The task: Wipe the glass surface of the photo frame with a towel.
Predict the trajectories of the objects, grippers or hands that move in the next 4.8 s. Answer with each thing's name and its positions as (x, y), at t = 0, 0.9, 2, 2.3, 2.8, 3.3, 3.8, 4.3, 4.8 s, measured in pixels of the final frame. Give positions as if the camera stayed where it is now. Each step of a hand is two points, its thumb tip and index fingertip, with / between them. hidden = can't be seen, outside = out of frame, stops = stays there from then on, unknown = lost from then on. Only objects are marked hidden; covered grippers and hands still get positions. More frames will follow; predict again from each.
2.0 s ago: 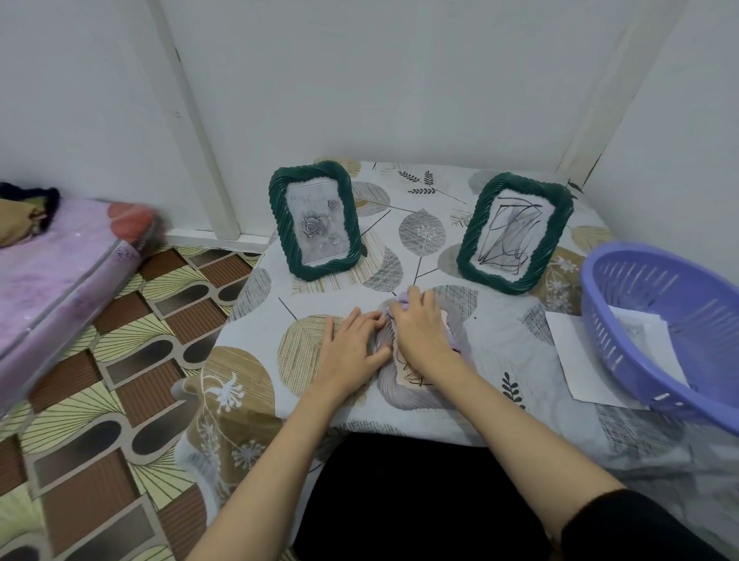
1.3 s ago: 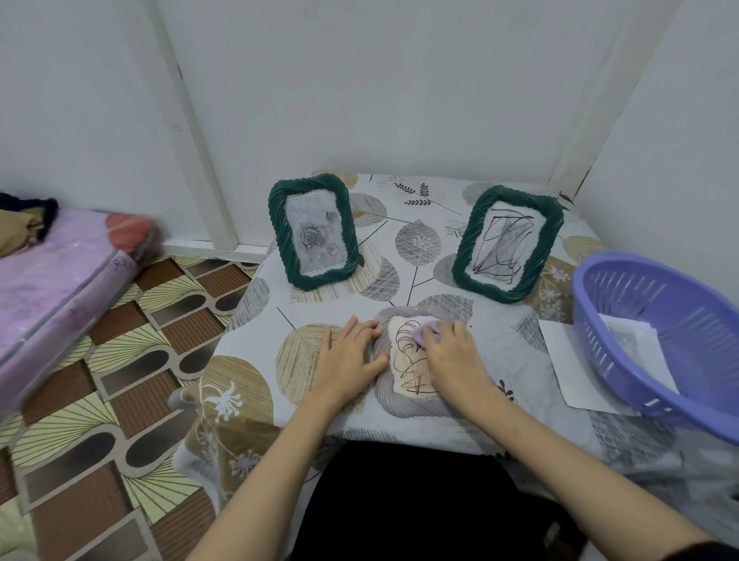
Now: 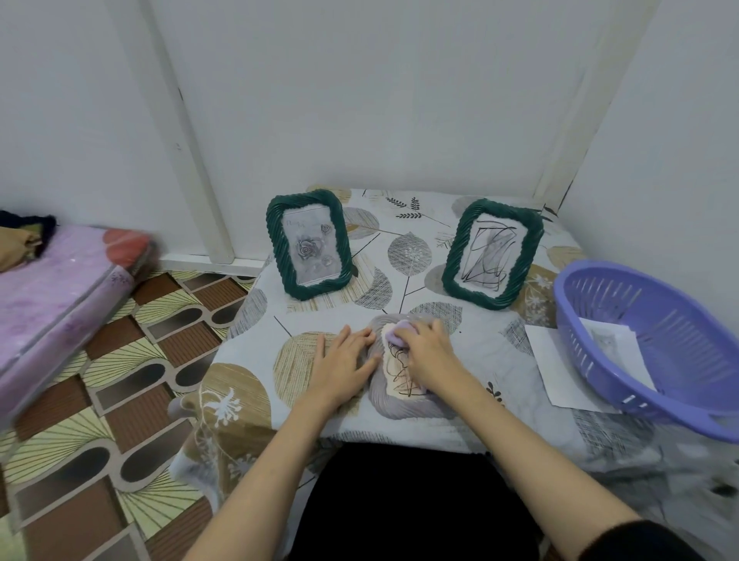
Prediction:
lavender towel: (401, 335) (398, 350) (439, 371) (435, 382) (440, 363) (421, 370) (410, 369) (404, 351) (410, 344)
right hand: (413, 345)/(393, 333) (395, 367)/(388, 365) (430, 378)/(436, 385) (443, 388)/(429, 394) (432, 366)/(434, 372) (430, 381)/(410, 371) (421, 389)/(403, 376) (420, 364)/(404, 353) (427, 364)/(408, 346)

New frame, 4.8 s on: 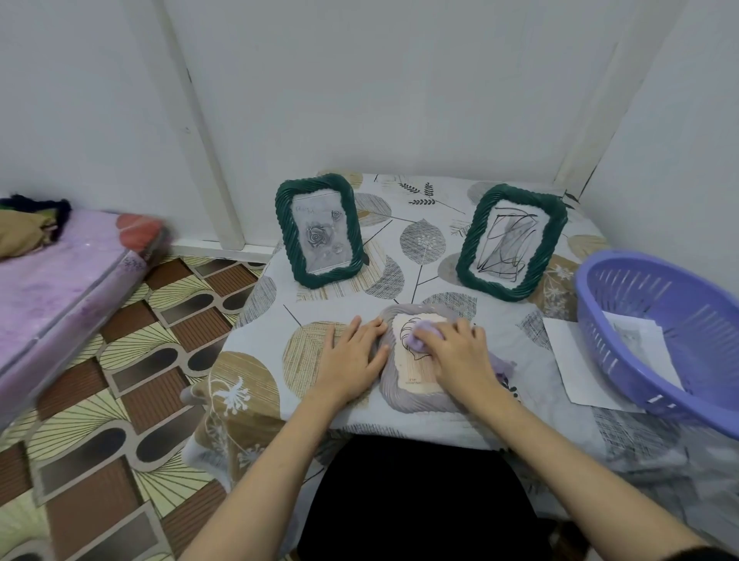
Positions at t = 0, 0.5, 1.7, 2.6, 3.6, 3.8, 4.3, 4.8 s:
lavender towel: (423, 337) (416, 371) (465, 341) (302, 352) (289, 354) stops
gray photo frame with leaf drawing: (420, 356) (420, 356) (420, 356) (422, 356) (437, 313) (434, 306) (429, 303) (417, 237)
left hand: (387, 343)/(385, 322) (380, 341)/(385, 322) (430, 314)/(435, 322) (293, 334)/(295, 312) (409, 315)/(389, 259) (404, 308)/(384, 253) (403, 306)/(381, 253) (388, 245)/(377, 190)
right hand: (440, 356)/(420, 338) (436, 393)/(412, 381) (474, 344)/(474, 337) (454, 354)/(472, 359) (467, 300)/(494, 254) (457, 296)/(492, 245) (455, 295)/(490, 236) (440, 231)/(458, 181)

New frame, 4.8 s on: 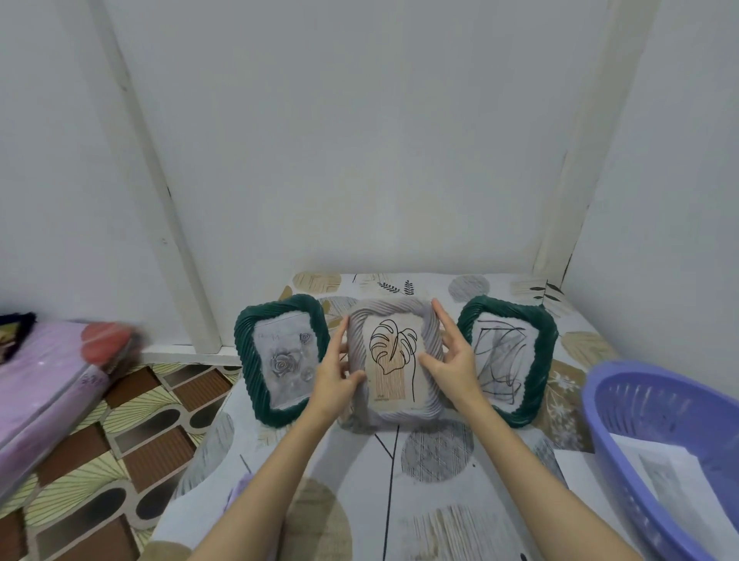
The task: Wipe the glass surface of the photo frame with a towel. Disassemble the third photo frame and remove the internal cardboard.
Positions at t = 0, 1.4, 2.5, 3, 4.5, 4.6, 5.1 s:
gray photo frame with leaf drawing: (394, 362) (392, 339) stops
green photo frame: (506, 360) (499, 360) (428, 459) (436, 521) (418, 539) (419, 538) outside
brown cardboard backing: hidden hidden hidden (431, 512) (415, 521) (416, 520) (418, 541)
left hand: (363, 371)/(346, 312) (448, 383)/(452, 344) (413, 439)/(413, 393) (371, 420)/(370, 381) (385, 486)/(364, 428) (392, 485)/(363, 432) outside/(394, 508)
right hand: (419, 354)/(433, 299) (528, 372)/(554, 317) (456, 391)/(458, 350) (482, 443)/(471, 399) (447, 474)/(464, 420) (444, 480)/(461, 425) outside/(434, 515)

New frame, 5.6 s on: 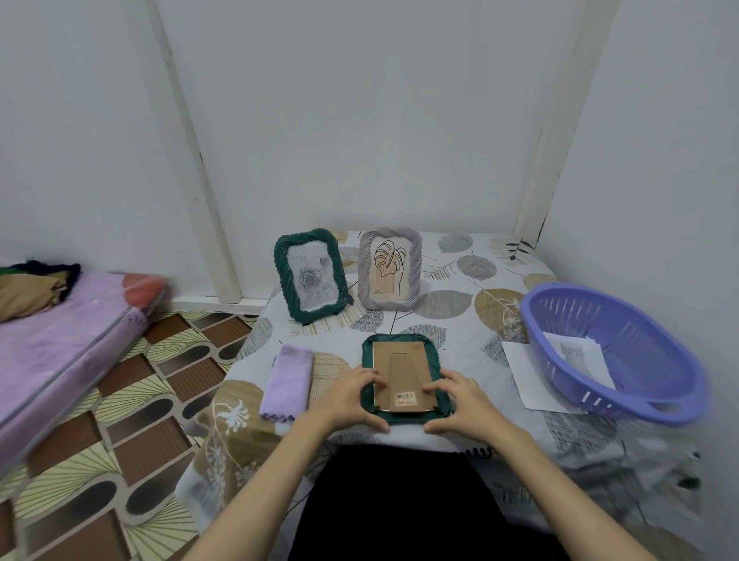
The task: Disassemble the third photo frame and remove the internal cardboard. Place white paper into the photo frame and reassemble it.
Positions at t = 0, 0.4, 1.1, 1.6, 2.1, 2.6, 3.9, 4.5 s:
brown cardboard backing: (403, 375) (405, 369) (407, 372) (407, 371) (410, 366) (358, 352) (347, 375) (347, 375)
white paper sheet: hidden hidden hidden hidden hidden (416, 376) (420, 376) (468, 349)
left hand: (389, 425)/(385, 382) (389, 419)/(384, 398) (390, 423)/(387, 407) (403, 395)/(394, 383) (411, 412)/(394, 368) (356, 392)/(338, 344) (397, 385)/(384, 360) (452, 362)/(449, 327)
right hand: (422, 427)/(422, 386) (424, 418)/(430, 400) (426, 422)/(434, 406) (414, 395)/(420, 384) (419, 405)/(423, 389) (458, 383)/(454, 364) (443, 380)/(450, 383) (527, 358)/(529, 329)

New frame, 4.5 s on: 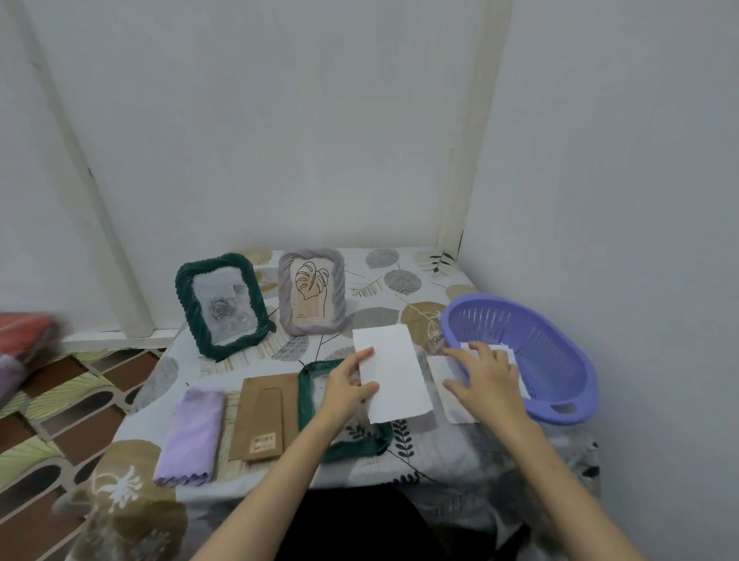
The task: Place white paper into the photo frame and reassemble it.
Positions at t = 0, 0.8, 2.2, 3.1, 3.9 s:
white paper sheet: (391, 372) (461, 391) stops
white paper with gray print: (508, 362) (508, 362) (471, 315) (335, 370) (337, 400)
left hand: (377, 387)/(373, 350) (461, 401)/(447, 367) (463, 333)/(457, 314) (325, 379)/(316, 347) (324, 427)/(318, 394)
right hand: (447, 376)/(448, 345) (485, 360)/(475, 335) (496, 346)/(488, 335) (361, 389)/(356, 358) (367, 419)/(363, 389)

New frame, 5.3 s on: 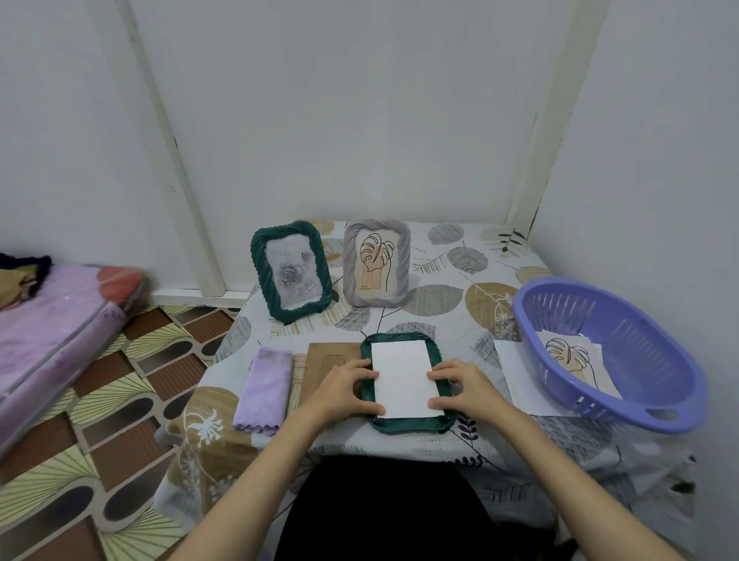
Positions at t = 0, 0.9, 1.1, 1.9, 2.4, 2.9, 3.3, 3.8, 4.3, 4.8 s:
brown cardboard backing: (329, 372) (329, 372) (335, 378) (342, 346) (407, 360) (407, 370) (407, 373) (406, 374) (405, 379) (402, 380)
left hand: (385, 409)/(377, 371) (389, 408)/(378, 361) (356, 375)/(317, 354) (360, 346)/(329, 323) (396, 371)/(379, 337) (390, 389)/(378, 347) (386, 396)/(376, 349) (385, 396)/(377, 348) (384, 398)/(381, 359) (382, 372)/(372, 345)
right hand: (424, 404)/(424, 376) (423, 407)/(420, 369) (423, 406)/(419, 368) (421, 390)/(420, 353) (425, 373)/(436, 333) (424, 385)/(433, 345) (424, 388)/(431, 348) (427, 400)/(430, 354) (426, 399)/(431, 374) (423, 368)/(431, 342)

